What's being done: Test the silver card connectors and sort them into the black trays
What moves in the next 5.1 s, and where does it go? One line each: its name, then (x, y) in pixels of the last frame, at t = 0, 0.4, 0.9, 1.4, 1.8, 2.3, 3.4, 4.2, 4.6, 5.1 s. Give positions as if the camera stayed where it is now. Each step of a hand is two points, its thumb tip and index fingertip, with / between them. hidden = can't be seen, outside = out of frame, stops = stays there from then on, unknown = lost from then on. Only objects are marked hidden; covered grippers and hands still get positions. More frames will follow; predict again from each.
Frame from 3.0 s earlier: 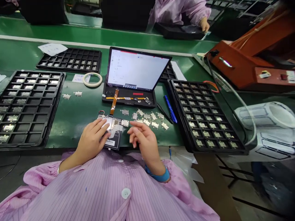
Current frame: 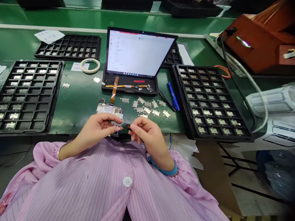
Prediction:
silver card connector: (117, 124) (117, 125) (117, 130) (118, 128) (126, 111) (125, 111) hidden hidden hidden (127, 111)
small black SIM card holder: (126, 126) (126, 129) (126, 132) hidden hidden hidden hidden hidden hidden hidden
left hand: (121, 128)/(121, 122) (122, 132)/(124, 121) (121, 136)/(124, 126) (123, 133)/(125, 124) (118, 118)/(120, 110) (118, 118)/(120, 111) (126, 112)/(127, 113) (120, 113)/(119, 103) (114, 111)/(117, 108) (112, 114)/(116, 112)
right hand: (130, 124)/(133, 129) (128, 127)/(131, 131) (128, 128)/(132, 133) (123, 126)/(126, 129) (129, 111)/(131, 107) (128, 110)/(128, 108) (129, 110)/(132, 104) unknown

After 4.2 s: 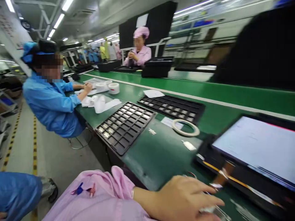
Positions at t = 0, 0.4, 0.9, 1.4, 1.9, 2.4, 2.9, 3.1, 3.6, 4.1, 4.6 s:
silver card connector: hidden hidden outside outside outside outside (213, 211) (204, 201) (173, 166) stops
silver card connector: (152, 131) (152, 131) (152, 131) (152, 131) (152, 131) (152, 131) (152, 131) (152, 131) (148, 135) (145, 138) (150, 142)
left hand: outside/(219, 204) (210, 213)/(216, 212) (205, 214)/(215, 219) (204, 217)/(211, 216) outside/(214, 218) outside/(212, 218) outside (204, 197)/(208, 202) (160, 144)/(164, 140) (144, 139)/(144, 134) (148, 144)/(147, 142)

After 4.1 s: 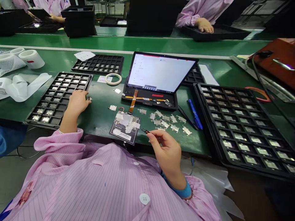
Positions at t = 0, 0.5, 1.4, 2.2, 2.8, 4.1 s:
silver card connector: (90, 99) (95, 100) (106, 108) (134, 131) (135, 133) (139, 130)
small black SIM card holder: (145, 131) (143, 133) (144, 133) (142, 134) (142, 137) hidden
left hand: (90, 101)/(89, 97) (94, 103)/(94, 102) (106, 109)/(103, 108) (135, 130)/(136, 124) (138, 135)/(139, 128) (142, 134)/(143, 127)
right hand: (149, 134)/(148, 135) (147, 135)/(146, 136) (146, 135)/(145, 136) (145, 135)/(147, 140) (144, 135)/(146, 140) (142, 129)/(144, 132)

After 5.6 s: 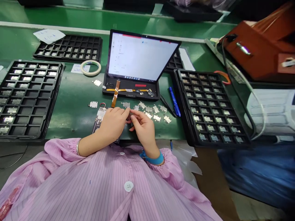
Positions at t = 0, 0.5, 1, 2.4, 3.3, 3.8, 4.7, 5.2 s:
silver card connector: hidden hidden (124, 116) (124, 116) (123, 116) (127, 116) (92, 113) (88, 117)
small black SIM card holder: hidden hidden hidden hidden hidden hidden (123, 123) (94, 106)
left hand: (126, 119)/(128, 111) (126, 118)/(128, 113) (116, 125)/(117, 115) (116, 125)/(117, 116) (116, 125)/(117, 116) (117, 125)/(116, 115) (90, 112)/(92, 113) (85, 114)/(85, 108)
right hand: (130, 116)/(129, 109) (128, 117)/(130, 107) (132, 117)/(134, 111) (128, 119)/(121, 116) (130, 117)/(124, 113) (127, 119)/(127, 114) (130, 124)/(131, 127) (105, 108)/(107, 112)

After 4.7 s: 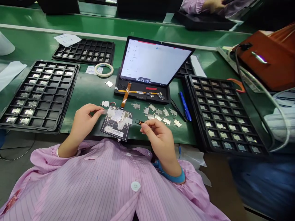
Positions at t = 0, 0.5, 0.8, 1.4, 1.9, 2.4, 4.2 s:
silver card connector: (105, 104) (105, 104) (105, 104) (155, 102) (150, 123) (150, 121) hidden
silver card connector: (105, 112) (100, 115) (99, 115) (109, 114) hidden hidden hidden
small black SIM card holder: (139, 122) (111, 104) (93, 94) (93, 94) (93, 94) (93, 94) hidden
black compartment tray: (42, 96) (42, 96) (42, 96) (42, 96) (42, 96) (42, 96) (83, 124)
left hand: (103, 111)/(104, 112) (97, 113)/(97, 107) (100, 117)/(99, 113) (107, 115)/(110, 113) (119, 108)/(122, 102) (93, 100)/(87, 87) unknown
right hand: (142, 124)/(143, 128) (117, 107)/(119, 112) (106, 97)/(107, 100) (155, 102)/(155, 103) (153, 126)/(151, 126) (147, 132)/(145, 131) (141, 132)/(140, 120)

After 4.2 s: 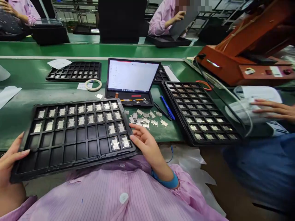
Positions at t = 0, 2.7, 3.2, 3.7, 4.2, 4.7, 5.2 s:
black compartment tray: (76, 135) (79, 123) stops
silver card connector: (115, 144) (115, 144) (115, 144) (115, 144) (110, 138) (111, 136) (113, 138)
silver card connector: (125, 142) (125, 142) (125, 142) (125, 142) (120, 138) stops

